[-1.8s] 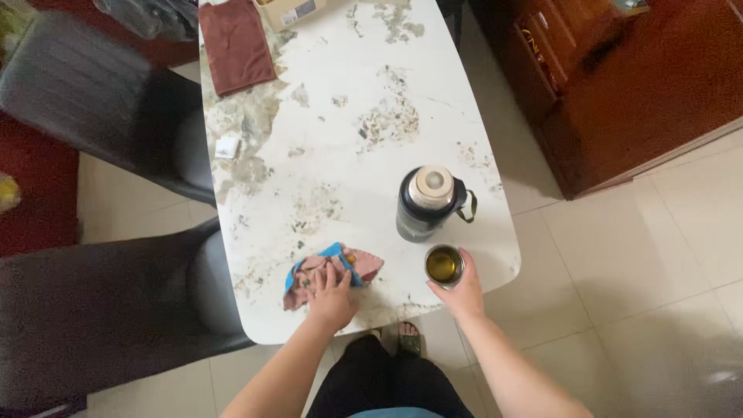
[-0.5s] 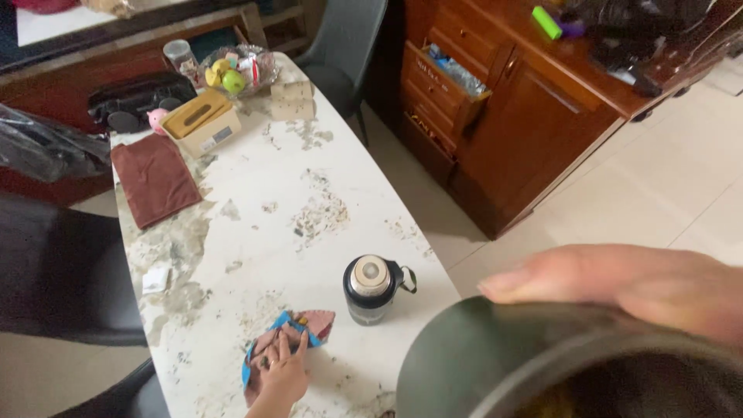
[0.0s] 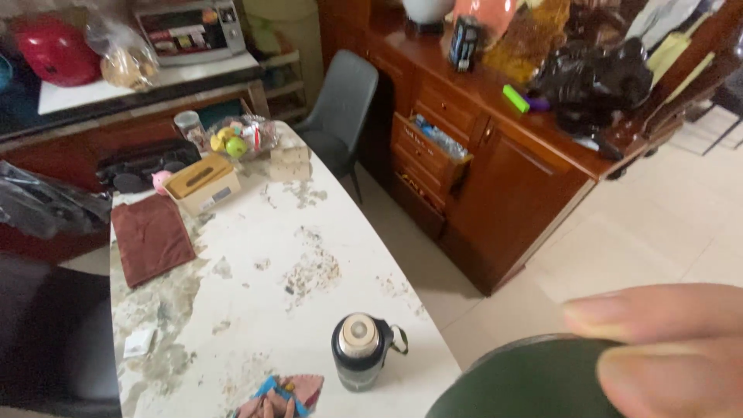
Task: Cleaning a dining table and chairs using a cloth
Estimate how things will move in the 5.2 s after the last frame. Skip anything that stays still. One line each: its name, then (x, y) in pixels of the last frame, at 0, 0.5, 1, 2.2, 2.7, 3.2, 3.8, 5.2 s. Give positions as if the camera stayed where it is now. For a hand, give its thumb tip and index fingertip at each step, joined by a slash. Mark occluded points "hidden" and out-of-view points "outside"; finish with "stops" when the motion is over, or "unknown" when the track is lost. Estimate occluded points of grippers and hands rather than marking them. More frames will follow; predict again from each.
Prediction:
pink and blue cloth: (282, 397) (280, 400) (280, 376) (267, 332) outside (435, 357) outside (329, 317)
green metal cup: (542, 387) (544, 358) (469, 331) (418, 385) (426, 396) outside outside outside
left hand: (277, 401)/(291, 386) (280, 408)/(296, 386) (278, 406)/(276, 377) (272, 340)/(265, 314) outside (440, 376)/(434, 353) outside outside

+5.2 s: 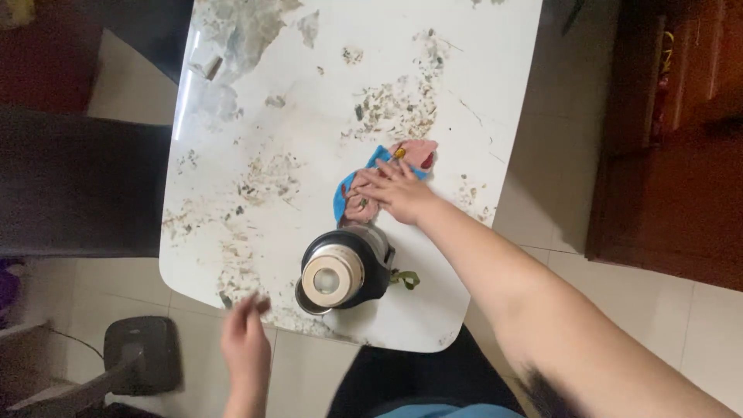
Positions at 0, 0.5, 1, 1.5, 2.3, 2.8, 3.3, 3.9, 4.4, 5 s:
pink and blue cloth: (381, 176) (441, 257) (469, 66) (473, 87) outside outside (360, 60) (283, 48) (247, 4) (305, 99)
left hand: (253, 309)/(258, 294) (417, 353)/(427, 341) (469, 169)/(411, 151) (482, 161)/(409, 148) (495, 155)/(421, 158) (435, 125)/(377, 157) (416, 110)/(366, 159) (414, 99)/(366, 151) (411, 92)/(365, 145) (412, 91)/(367, 146)
right hand: (375, 202)/(357, 190) (425, 293)/(414, 282) (467, 80)/(457, 70) (472, 108)/(459, 97) outside outside (362, 65)/(364, 70) (306, 56)/(291, 62) (275, 14)/(243, 16) (291, 97)/(306, 107)

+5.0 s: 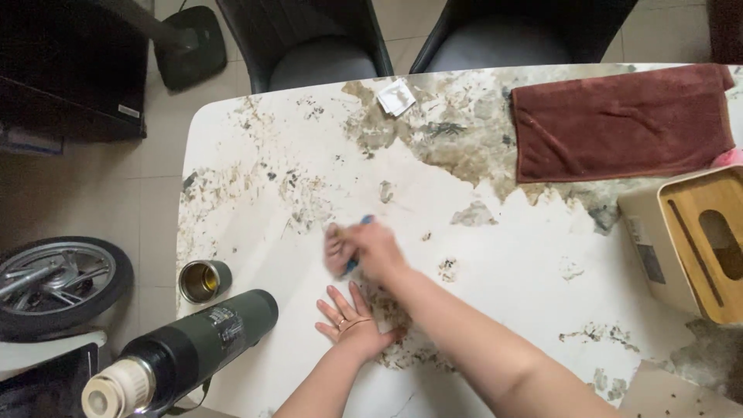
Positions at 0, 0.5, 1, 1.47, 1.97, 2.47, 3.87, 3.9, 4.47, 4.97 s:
pink and blue cloth: (346, 246) (453, 143) (480, 210) (421, 282) (456, 260) outside (296, 272) (304, 291) (382, 314) outside
left hand: (407, 332)/(349, 286) (404, 333)/(348, 284) (402, 331)/(349, 283) (373, 322)/(347, 289) outside outside (331, 387)/(270, 366) (331, 387)/(271, 365) (322, 410)/(267, 364) outside
right hand: (348, 230)/(336, 250) (450, 163)/(442, 165) (513, 226)/(498, 210) (422, 318)/(407, 302) (481, 272)/(467, 260) outside (319, 288)/(297, 273) (327, 299)/(303, 287) (387, 328)/(376, 302) outside

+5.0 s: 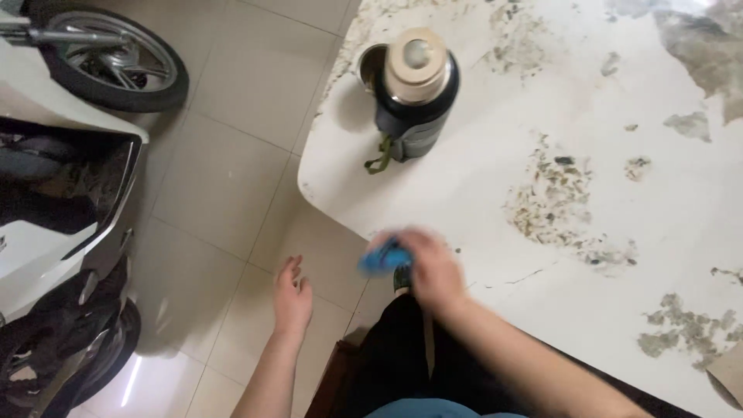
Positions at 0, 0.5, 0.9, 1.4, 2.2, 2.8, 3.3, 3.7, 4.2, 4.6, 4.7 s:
pink and blue cloth: (389, 254) (329, 145) (369, 213) (411, 214) (414, 228) (572, 174) (691, 192) outside outside outside outside
brown speckled paper sheet: (729, 377) (729, 377) (729, 377) (729, 377) (729, 377) (729, 377) outside outside outside (711, 403) (731, 390)
left hand: (303, 277)/(300, 258) (340, 303)/(352, 287) (338, 293)/(344, 280) (440, 239)/(426, 202) (435, 265)/(438, 222) (588, 221)/(600, 175) (690, 243)/(724, 208) (729, 305)/outside outside outside outside/(713, 322)
right hand: (406, 247)/(385, 251) (327, 170)/(334, 143) (402, 226)/(375, 207) (464, 245)/(462, 224) (485, 261)/(507, 222) (671, 395)/(663, 387) (716, 403)/(701, 400) (731, 402)/(718, 400) outside outside (700, 416)/(695, 407)

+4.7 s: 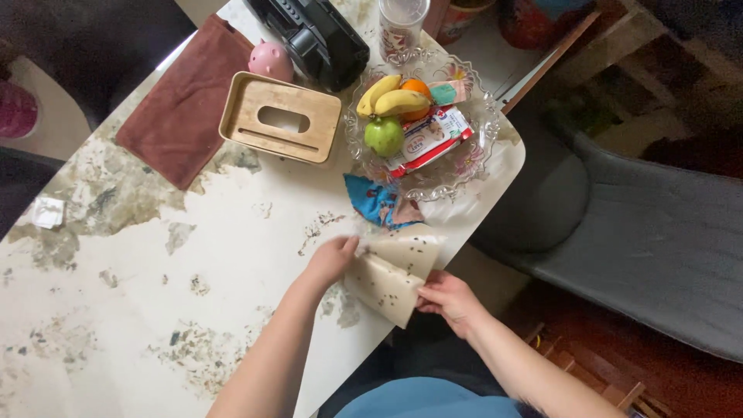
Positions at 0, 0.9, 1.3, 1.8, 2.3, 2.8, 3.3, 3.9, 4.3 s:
pink and blue cloth: (383, 203) (378, 206) (480, 171) (497, 146) (500, 126) (497, 132) (385, 172) (384, 95) (393, 162)
brown speckled paper sheet: (392, 274) (292, 278) stops
glass fruit bowl: (421, 124) (421, 124) (418, 133) (409, 157) (391, 235) (381, 278) (381, 278) (382, 269) (382, 269)
left hand: (359, 236)/(358, 239) (235, 282)/(221, 275) (383, 196)/(367, 192) (377, 212)/(359, 202) (360, 292)/(348, 281) (353, 329)/(337, 317) (350, 324)/(337, 312) (310, 310)/(308, 300) (276, 139)/(268, 171)
right hand: (418, 291)/(420, 279) (375, 235)/(368, 207) (459, 195)/(458, 176) (493, 167)/(488, 150) (488, 152)/(490, 127) (474, 147)/(485, 123) (400, 183)/(376, 171) (383, 126)/(370, 100) (403, 188)/(380, 168)

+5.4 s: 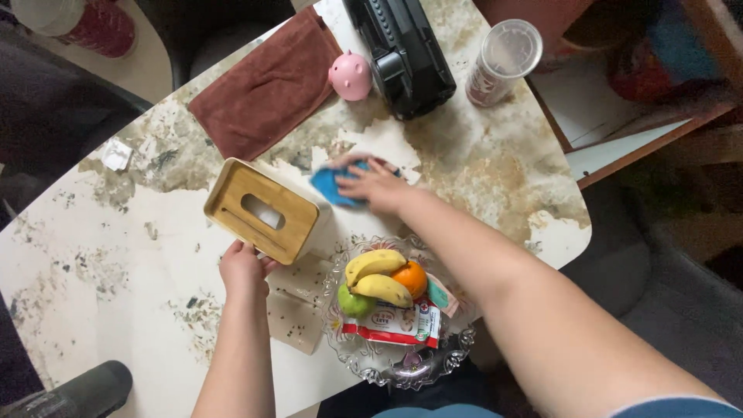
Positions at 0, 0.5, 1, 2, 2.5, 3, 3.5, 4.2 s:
pink and blue cloth: (348, 182) (526, 147) (483, 210) (495, 217) (507, 173) outside (444, 39) (497, 99)
tissue box with wooden lid: (264, 211) (332, 155) (326, 144) stops
clear plastic cup with lid: (504, 60) (504, 60) (504, 60) (428, 159) (408, 147) (388, 125) stops
left hand: (250, 239)/(252, 234) (310, 180)/(310, 176) (484, 97)/(455, 26) (434, 188)/(424, 124) (416, 177)/(397, 114) (437, 175)/(438, 146) (478, 211)/(482, 204) (512, 72)/(474, 56)
right hand: (372, 201)/(340, 188) (516, 174)/(505, 147) (479, 236)/(469, 200) (468, 249)/(478, 214) (493, 198)/(493, 172) outside (441, 47)/(416, 51) (511, 72)/(496, 49)

